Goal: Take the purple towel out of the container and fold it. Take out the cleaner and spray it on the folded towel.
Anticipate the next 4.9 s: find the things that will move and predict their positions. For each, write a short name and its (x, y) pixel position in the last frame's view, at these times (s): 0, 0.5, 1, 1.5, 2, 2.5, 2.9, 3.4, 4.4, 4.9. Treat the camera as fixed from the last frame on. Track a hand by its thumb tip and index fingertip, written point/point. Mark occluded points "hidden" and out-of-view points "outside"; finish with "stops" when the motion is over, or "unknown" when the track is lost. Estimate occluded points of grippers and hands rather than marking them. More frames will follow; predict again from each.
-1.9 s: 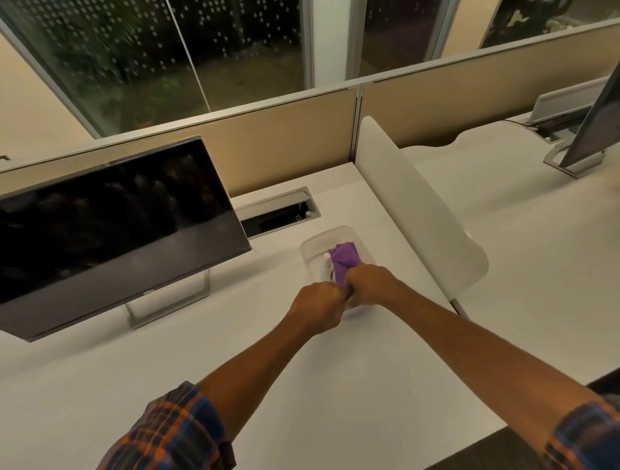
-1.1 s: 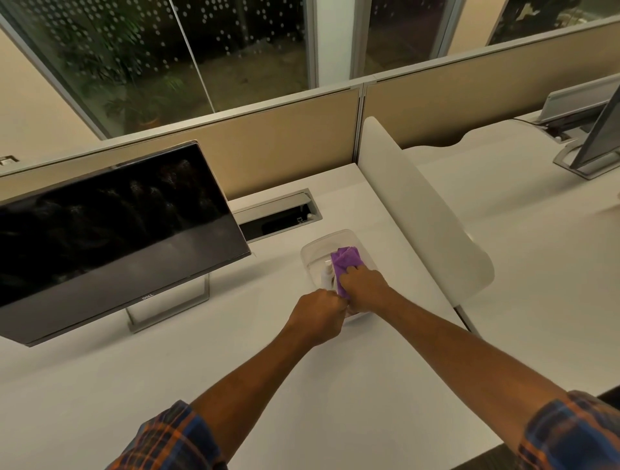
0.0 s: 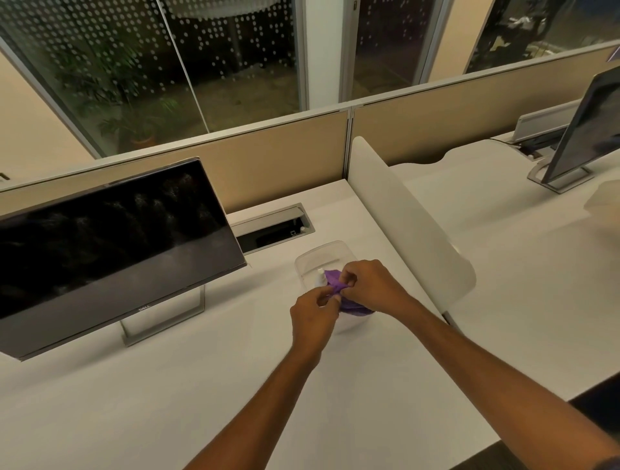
purple towel: (344, 293) (325, 313) (281, 354) (191, 430) (161, 434) (165, 432) (178, 421) (169, 423) stops
small white spray bottle: (322, 277) (322, 277) (322, 277) (322, 277) (322, 277) (322, 277) (322, 277) (322, 277) (322, 277) (318, 293)
left hand: (334, 296)/(333, 287) (305, 335)/(318, 329) (250, 365)/(265, 377) (166, 418)/(180, 407) (108, 437)/(106, 424) (95, 463)/(97, 453) outside/(115, 464) outside/(118, 457) (173, 428)/(183, 397) (291, 370)/(287, 338)
right hand: (343, 291)/(342, 287) (331, 366)/(321, 334) (292, 381)/(282, 362) (195, 441)/(185, 440) (198, 427)/(185, 436) (205, 433)/(182, 433) outside/(138, 457) (134, 445)/(131, 438) (249, 390)/(248, 380) (305, 307)/(316, 293)

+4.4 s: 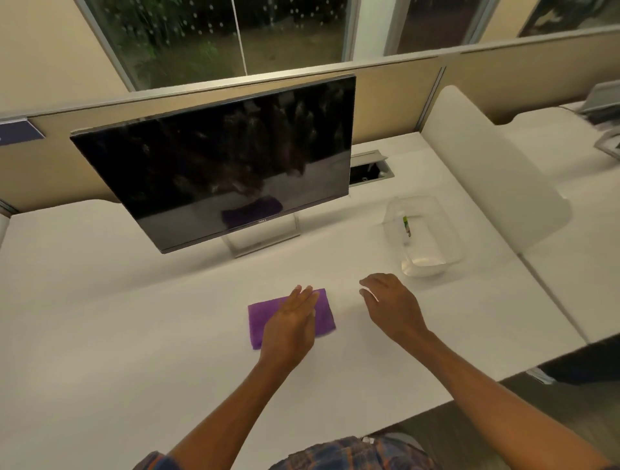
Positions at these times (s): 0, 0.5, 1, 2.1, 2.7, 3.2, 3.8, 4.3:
small white spray bottle: (405, 229) (406, 227) (400, 223) (338, 280) (314, 302) (307, 313) (294, 313) (298, 306)
small clear bottle cap: hidden hidden hidden (356, 258) (329, 287) (349, 265) (371, 279) hidden
left hand: (313, 311)/(316, 290) (408, 276)/(399, 253) (426, 269)/(416, 249) (361, 271)/(363, 257) (322, 308)/(324, 280) (318, 313)/(317, 299) (308, 316)/(304, 298) (314, 311)/(302, 295)
right hand: (370, 291)/(368, 282) (413, 229)/(419, 221) (403, 224)/(407, 213) (345, 273)/(349, 264) (321, 294)/(328, 292) (344, 277)/(342, 266) (380, 284)/(373, 279) (334, 290)/(332, 274)

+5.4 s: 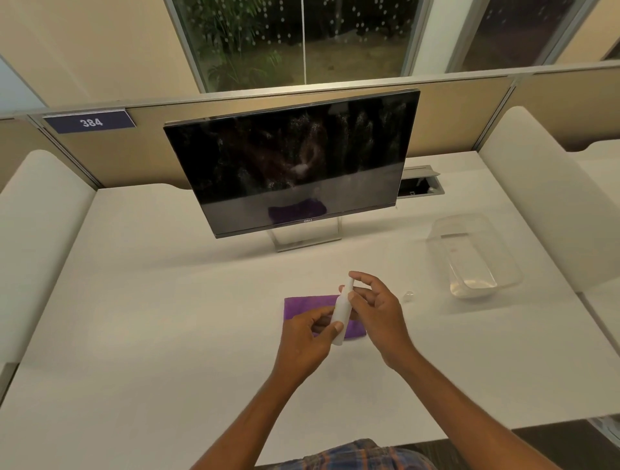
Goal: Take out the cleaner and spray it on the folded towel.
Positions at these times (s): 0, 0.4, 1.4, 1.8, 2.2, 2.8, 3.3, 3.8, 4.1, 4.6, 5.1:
small white spray bottle: (342, 312) (353, 314) (359, 326) (334, 317) (331, 318) (325, 316) (329, 316) (337, 319) (341, 321) (352, 317) (362, 315)
left hand: (338, 321)/(339, 307) (348, 321)/(347, 308) (297, 347)/(297, 334) (302, 365)/(296, 336) (303, 370)/(296, 339) (302, 359)/(297, 330) (300, 358)/(295, 330) (301, 357)/(295, 328) (300, 359)/(296, 330) (300, 358)/(295, 329) (304, 362)/(288, 324)
right hand: (350, 293)/(354, 272) (343, 300)/(358, 274) (350, 307)/(344, 294) (327, 314)/(326, 299) (326, 314)/(324, 301) (321, 313)/(318, 298) (326, 312)/(323, 297) (328, 319)/(329, 298) (336, 319)/(335, 305) (348, 315)/(347, 299) (358, 313)/(358, 301)

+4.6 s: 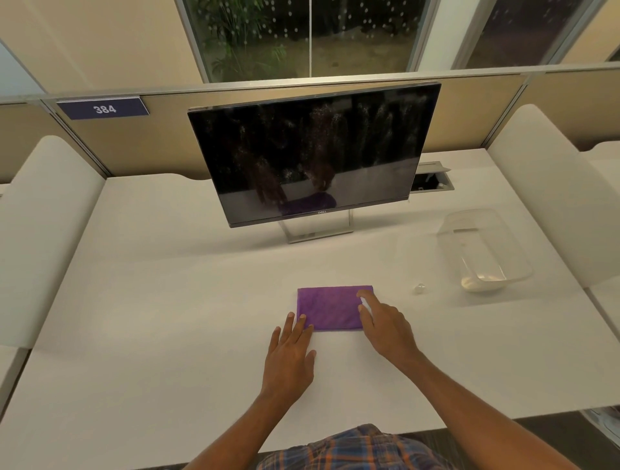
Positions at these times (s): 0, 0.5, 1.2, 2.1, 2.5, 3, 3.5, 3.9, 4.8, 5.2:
small white spray bottle: (367, 307) (376, 305) (366, 304) (336, 298) (328, 301) (323, 306) (343, 305) (355, 309) (367, 307) (371, 308)
left hand: (315, 347)/(310, 319) (319, 350)/(304, 313) (324, 363)/(292, 316) stops
right hand: (364, 305)/(362, 290) (373, 303)/(372, 292) (362, 300)/(361, 287) (333, 295)/(331, 283) (323, 297)/(322, 288) (319, 300)/(320, 295) (340, 299)/(339, 291) (342, 311)/(344, 285) (355, 305)/(357, 279) (367, 308)/(368, 287)

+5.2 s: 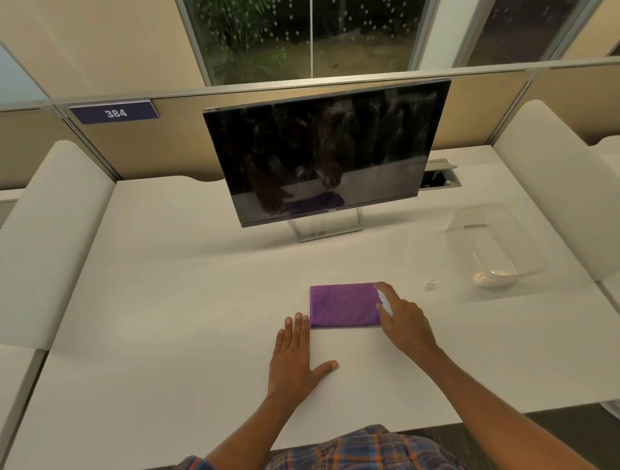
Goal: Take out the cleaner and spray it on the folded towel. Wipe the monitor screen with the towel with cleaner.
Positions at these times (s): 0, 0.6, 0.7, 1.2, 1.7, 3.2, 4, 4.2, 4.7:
purple towel: (347, 305) (347, 305) (347, 305) (347, 305) (348, 305) (353, 303) (319, 248) (298, 224) (282, 189)
small white spray bottle: (386, 303) (386, 304) (384, 308) (414, 302) (459, 290) stops
left hand: (337, 360)/(303, 315) (336, 360)/(303, 315) (337, 360)/(303, 315) (327, 337)/(306, 314) (319, 317)/(320, 325) (332, 308)/(329, 321) (322, 226)/(317, 240) (306, 209)/(305, 225) (236, 168)/(244, 193)
right hand: (381, 304)/(381, 283) (377, 302)/(379, 283) (378, 305)/(378, 289) (407, 306)/(418, 286) (449, 293)/(460, 283) (471, 287)/(492, 257) (338, 278)/(343, 255) (310, 237)/(323, 219) (289, 173)/(297, 174)

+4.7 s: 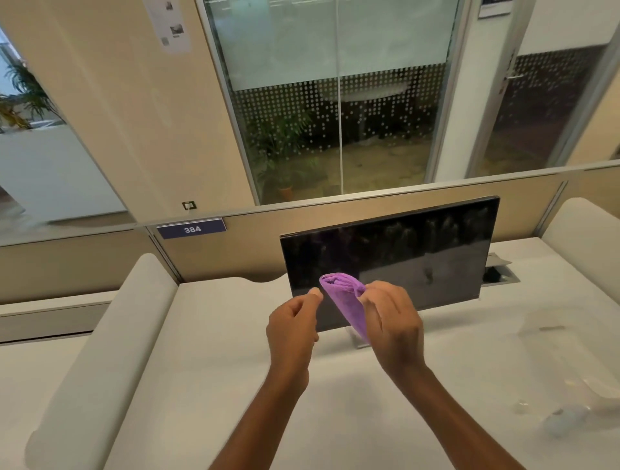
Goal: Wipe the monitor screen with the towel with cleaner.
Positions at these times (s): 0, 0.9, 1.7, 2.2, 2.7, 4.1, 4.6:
purple towel: (349, 302) (350, 266) (354, 261) (350, 253) (334, 258) (343, 317) (362, 279)
left hand: (314, 291)/(321, 314) (281, 248)/(277, 230) (281, 268)/(279, 231) (292, 262)/(293, 226) (308, 257)/(307, 226) (338, 255)/(334, 227) (351, 253)/(343, 229)
right hand: (367, 296)/(371, 293) (362, 239)/(365, 241) (326, 270)/(341, 240) (327, 260)/(346, 232) (300, 268)/(321, 239) (314, 316)/(344, 300) (343, 274)/(366, 258)

